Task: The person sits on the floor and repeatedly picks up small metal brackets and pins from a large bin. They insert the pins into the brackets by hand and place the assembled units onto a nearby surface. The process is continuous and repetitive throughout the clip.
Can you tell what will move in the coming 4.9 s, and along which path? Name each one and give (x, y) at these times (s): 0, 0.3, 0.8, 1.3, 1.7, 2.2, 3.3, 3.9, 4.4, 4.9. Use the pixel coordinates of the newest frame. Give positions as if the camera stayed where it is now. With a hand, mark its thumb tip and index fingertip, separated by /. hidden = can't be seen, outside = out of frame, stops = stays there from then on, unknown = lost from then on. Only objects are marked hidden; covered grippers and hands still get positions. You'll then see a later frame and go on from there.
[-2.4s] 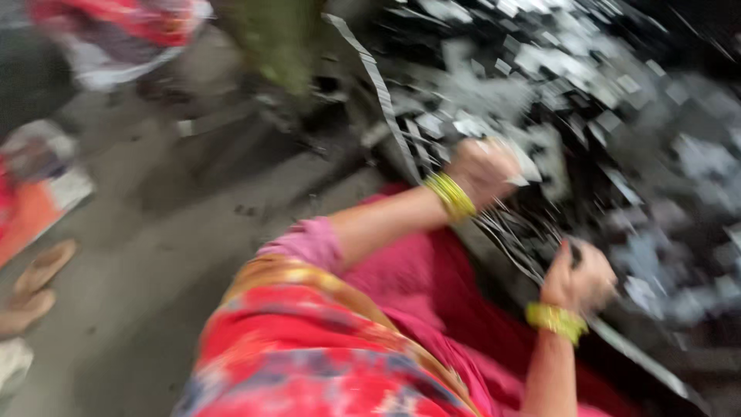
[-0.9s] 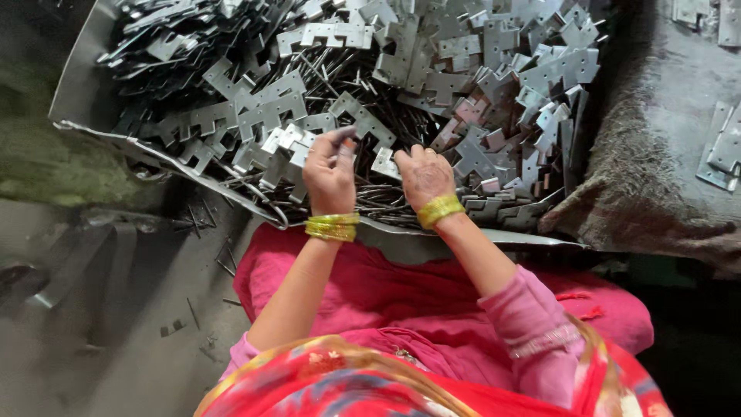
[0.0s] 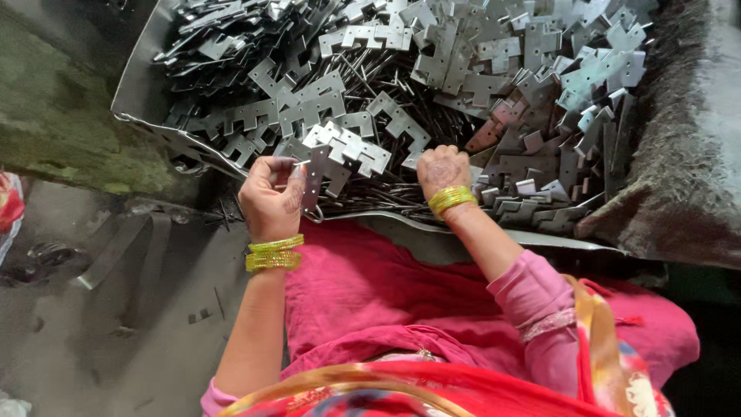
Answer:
notched metal hinge leaf: (424, 158) (428, 155) (539, 190) (467, 197) (462, 198) (737, 101) hidden hidden hidden hidden
notched metal hinge leaf: (313, 180) (360, 179) (513, 193) (443, 224) (458, 202) (737, 101) hidden hidden hidden hidden
notched metal hinge leaf: (399, 123) (399, 123) (399, 123) (399, 123) (399, 123) (417, 116) (415, 145) (488, 111) (570, 233) (535, 231)
thin metal pin: hidden hidden hidden hidden hidden hidden hidden hidden (510, 244) (492, 248)
left hand: (304, 164)/(295, 161) (348, 163)/(342, 149) (512, 164)/(516, 154) (439, 229)/(438, 228) (424, 176)/(411, 168) (406, 151)/(396, 135) (405, 200)/(401, 190) (455, 194)/(450, 188) (474, 188)/(463, 183) (445, 165)/(435, 164)
right hand: (426, 164)/(431, 163) (436, 164)/(439, 159) (532, 175)/(507, 169) (460, 193)/(465, 175) (500, 210)/(495, 193) (657, 128)/(681, 128) (430, 146)/(432, 147) (494, 133)/(501, 117) (562, 206)/(553, 198) (522, 216)/(512, 207)

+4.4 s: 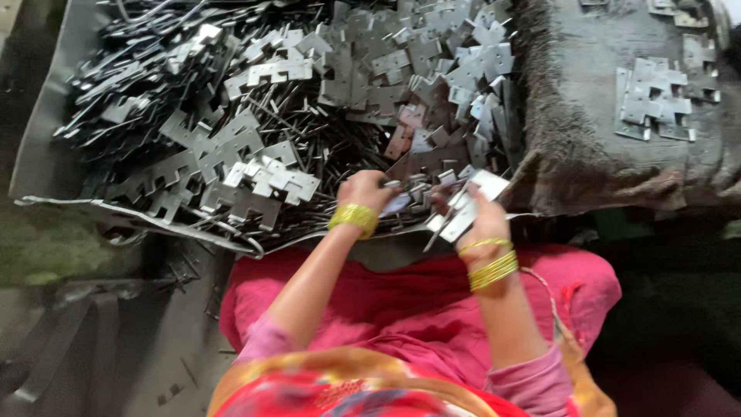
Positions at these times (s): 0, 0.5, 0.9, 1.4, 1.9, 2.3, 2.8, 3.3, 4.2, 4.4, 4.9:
notched metal hinge leaf: (469, 206) (442, 212) (393, 228) (356, 229) (352, 255) (578, 103) (588, 82) (588, 82) hidden hidden hidden
notched metal hinge leaf: hidden (355, 172) (304, 199) (338, 255) (347, 258) (578, 103) (588, 82) (588, 82) hidden hidden hidden
thin metal pin: (441, 229) (427, 237) (395, 242) (387, 239) (378, 236) hidden hidden hidden hidden hidden hidden
notched metal hinge leaf: (286, 180) (286, 180) (286, 180) (286, 180) (286, 180) (276, 178) (357, 176) (406, 107) (361, 131) (338, 152) (491, 138)
notched metal hinge leaf: hidden hidden (353, 183) (353, 183) (353, 183) (353, 183) (360, 185) (368, 188) (282, 215) (279, 235) (344, 204)
left hand: (397, 186)/(387, 183) (364, 171)/(356, 172) (320, 207)/(311, 189) (356, 245)/(345, 229) (350, 235)/(352, 222) (304, 202)/(297, 191) (363, 223)/(354, 201) (344, 174)/(336, 166) (259, 223)/(260, 216) (250, 245)/(251, 234) (319, 205)/(320, 195)
right hand: (475, 183)/(466, 178) (445, 201)/(435, 195) (395, 209)/(388, 200) (377, 219)/(366, 213) (389, 249)/(387, 230) (571, 114)/(597, 112) (435, 156)/(414, 166) (394, 111)/(390, 106) (359, 153)/(378, 146) (352, 148)/(358, 148) (459, 152)/(464, 153)

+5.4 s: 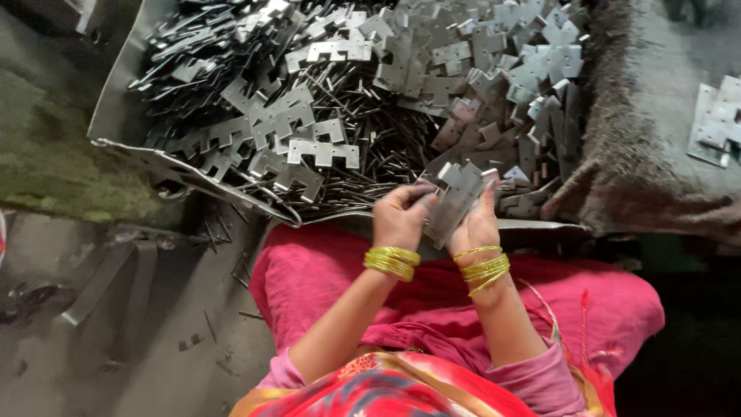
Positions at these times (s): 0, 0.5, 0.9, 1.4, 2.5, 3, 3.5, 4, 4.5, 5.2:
notched metal hinge leaf: (468, 191) (426, 218) (639, 105) outside outside outside outside outside hidden hidden
notched metal hinge leaf: (453, 205) (427, 221) (636, 106) outside outside outside outside outside hidden hidden
notched metal hinge leaf: (323, 153) (323, 153) (318, 147) (486, 141) (500, 118) (536, 211) (488, 219) (536, 203) (409, 216) (701, 77)
notched metal hinge leaf: hidden hidden hidden hidden hidden (440, 130) (411, 194) (521, 214) (410, 218) (701, 77)
thin metal pin: hidden hidden hidden hidden (470, 139) (494, 226) (467, 228) (441, 216) (412, 203) hidden
notched metal hinge leaf: hidden hidden hidden hidden (340, 134) (340, 134) (340, 134) (340, 134) (340, 134) (358, 129)
left hand: (432, 197)/(433, 189) (413, 227)/(416, 211) (355, 156)/(355, 151) (455, 178)/(472, 178) (440, 145)/(438, 142) (420, 130)/(418, 124) (400, 196)/(401, 187) (517, 178)/(514, 168) (396, 223)/(398, 211) (369, 143)/(346, 126)
right hand: (492, 184)/(451, 174) (438, 233)/(435, 212) (626, 130)/(662, 129) (556, 153)/(496, 168) (497, 149)/(514, 139) (529, 201)/(513, 191) (475, 207)/(473, 191) (541, 193)/(506, 179) (438, 186)/(468, 150) (676, 94)/(716, 104)

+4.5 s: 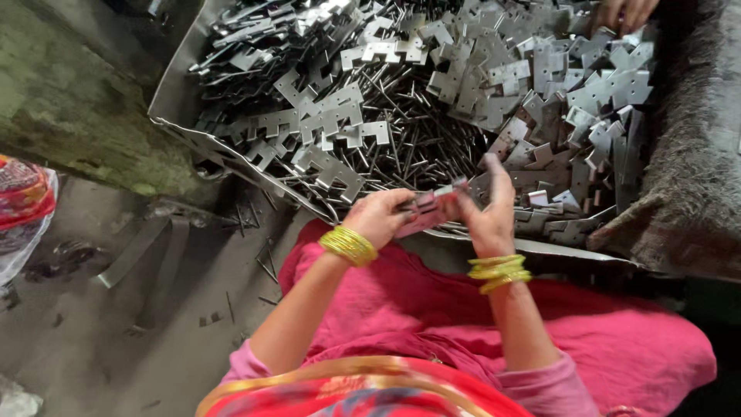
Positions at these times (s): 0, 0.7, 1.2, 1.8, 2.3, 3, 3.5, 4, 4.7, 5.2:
notched metal hinge leaf: (426, 212) (739, 94) outside outside outside outside outside hidden hidden hidden
notched metal hinge leaf: (426, 214) (739, 94) outside outside outside outside outside hidden hidden hidden
notched metal hinge leaf: (365, 133) (380, 125) (481, 164) (441, 144) (480, 154) (469, 207) (467, 205) (412, 225) outside hidden
notched metal hinge leaf: hidden hidden hidden hidden hidden (390, 156) (456, 221) (417, 227) outside hidden
thin metal pin: hidden hidden hidden hidden hidden (460, 209) (438, 213) (414, 218) hidden hidden
notched metal hinge leaf: hidden hidden hidden hidden hidden hidden hidden hidden (361, 130) (423, 179)
left hand: (410, 221)/(413, 209) (390, 140)/(368, 121) (473, 214)/(470, 184) (365, 204)/(359, 185) (453, 121)/(445, 125) (371, 149)/(368, 136) (451, 182)/(444, 157) (395, 227)/(401, 213) (377, 145)/(358, 125) (435, 221)/(424, 181)
right hand: (456, 187)/(489, 153) (711, 111)/outside (521, 181)/(496, 183) (457, 153)/(459, 155) (473, 161)/(485, 160) (464, 188)/(464, 178) (495, 184)/(466, 177) (433, 217)/(436, 191) outside outside

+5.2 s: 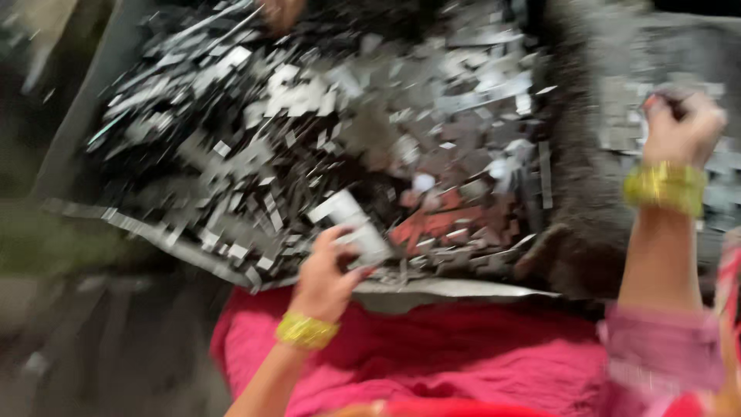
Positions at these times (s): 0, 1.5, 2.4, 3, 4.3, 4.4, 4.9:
notched metal hinge leaf: (351, 228) (524, 242) (350, 229) (406, 252) hidden hidden hidden
notched metal hinge leaf: hidden (396, 154) (338, 258) (403, 258) hidden hidden hidden
notched metal hinge leaf: hidden hidden hidden hidden (353, 255) (364, 249) (422, 200)
left hand: (367, 270)/(352, 230) (386, 170)/(377, 161) (332, 262)/(339, 250) (274, 169)/(245, 151) (339, 272)/(327, 249) (347, 265)/(334, 242) (357, 267)/(345, 254)
right hand: (656, 93)/(683, 88) (518, 221)/(512, 216) (342, 228)/(345, 211) (415, 266)/(417, 250) outside outside (410, 186)/(401, 178)

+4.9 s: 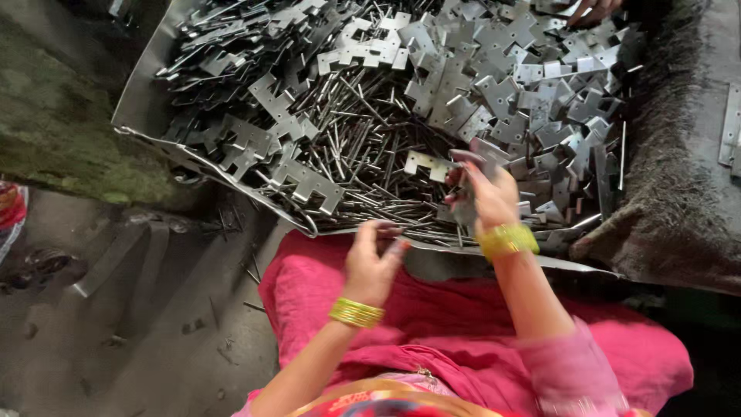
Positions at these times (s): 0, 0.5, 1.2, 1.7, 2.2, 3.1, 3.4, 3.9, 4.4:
notched metal hinge leaf: (475, 180) (404, 144) (508, 227) (463, 214) (473, 238) outside hidden hidden hidden
notched metal hinge leaf: hidden hidden (451, 125) (441, 231) (470, 240) outside hidden hidden hidden
thin metal pin: hidden hidden (503, 223) (447, 207) (480, 226) hidden hidden hidden hidden
notched metal hinge leaf: hidden hidden hidden hidden hidden (432, 173) (419, 165) (402, 156) (579, 170)
left hand: (404, 241)/(392, 226) (341, 227)/(337, 218) (449, 128)/(437, 124) (430, 229)/(421, 215) (450, 206)/(449, 201) (414, 176)/(409, 170) (426, 253)/(433, 243) (324, 224)/(315, 205) (425, 109)/(409, 102)
right hand: (465, 164)/(455, 156) (404, 157)/(412, 160) (517, 202)/(508, 198) (454, 202)/(438, 195) (490, 245)/(485, 228) outside (428, 256)/(414, 227) (419, 157)/(421, 158) (542, 170)/(553, 170)

